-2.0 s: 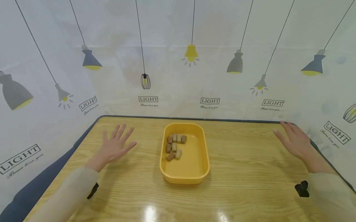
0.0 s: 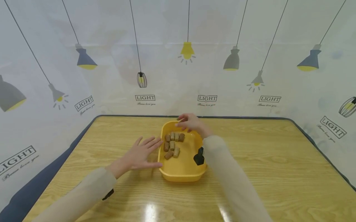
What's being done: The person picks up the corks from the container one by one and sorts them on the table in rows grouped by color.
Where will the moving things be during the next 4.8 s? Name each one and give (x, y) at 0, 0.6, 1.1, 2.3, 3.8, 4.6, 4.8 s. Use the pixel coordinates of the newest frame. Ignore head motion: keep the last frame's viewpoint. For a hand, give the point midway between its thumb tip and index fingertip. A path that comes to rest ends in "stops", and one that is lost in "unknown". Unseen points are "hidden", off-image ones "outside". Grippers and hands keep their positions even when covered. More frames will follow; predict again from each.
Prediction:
dark brown cork: (181, 138) (181, 138) (181, 138) (186, 124) (213, 135) stops
right hand: (177, 122) (181, 131) (182, 135) (186, 123) (212, 134) stops

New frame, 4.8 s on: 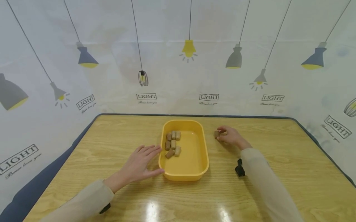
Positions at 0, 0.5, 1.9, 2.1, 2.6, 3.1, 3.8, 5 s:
dark brown cork: (170, 154) (170, 154) (170, 154) (170, 154) (168, 155) (169, 155) (170, 142) (211, 128)
right hand: (216, 132) (211, 121) (172, 147) (172, 149) (171, 151) (172, 152) (174, 140) (210, 124)

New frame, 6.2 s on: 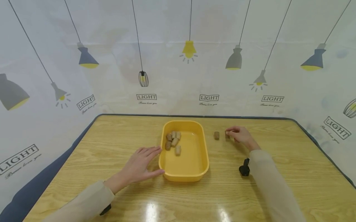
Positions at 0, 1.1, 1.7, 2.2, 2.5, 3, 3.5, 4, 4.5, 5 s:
right hand: (225, 131) (224, 131) (225, 124) (202, 113) (187, 114) (174, 125) (171, 133) (170, 136) stops

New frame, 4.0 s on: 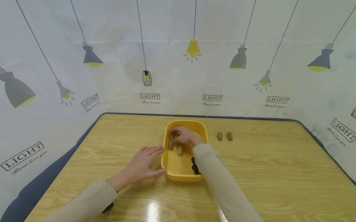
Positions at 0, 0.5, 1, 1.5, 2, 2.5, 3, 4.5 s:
dark brown cork: (171, 136) (172, 137) (171, 136) (172, 135) (179, 122) (196, 118) (213, 125) (240, 135)
right hand: (173, 135) (173, 136) (172, 136) (173, 134) (179, 121) (195, 118) (212, 124) (237, 132)

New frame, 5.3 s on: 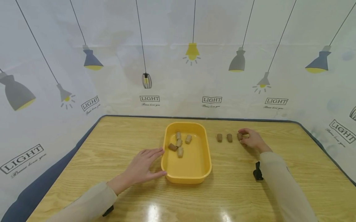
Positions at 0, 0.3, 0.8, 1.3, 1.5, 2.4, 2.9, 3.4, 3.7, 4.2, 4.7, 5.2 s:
dark brown cork: (173, 147) (173, 147) (173, 147) (173, 147) (173, 147) (172, 147) (172, 147) (173, 146) (174, 137) (186, 128) (204, 128) (230, 130)
right hand: (238, 135) (237, 133) (221, 118) (187, 124) (179, 131) (174, 146) (173, 146) (174, 144) (176, 136) (186, 127) (203, 128) (227, 129)

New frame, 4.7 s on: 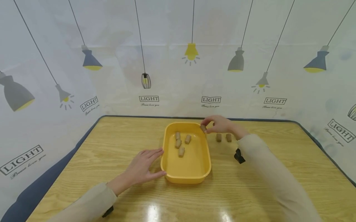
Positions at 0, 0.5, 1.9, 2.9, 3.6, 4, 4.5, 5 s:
dark brown cork: (204, 128) (229, 129) (249, 137) stops
right hand: (202, 128) (227, 129) (245, 134) (241, 126) (200, 116) (178, 124) (178, 140) (180, 147)

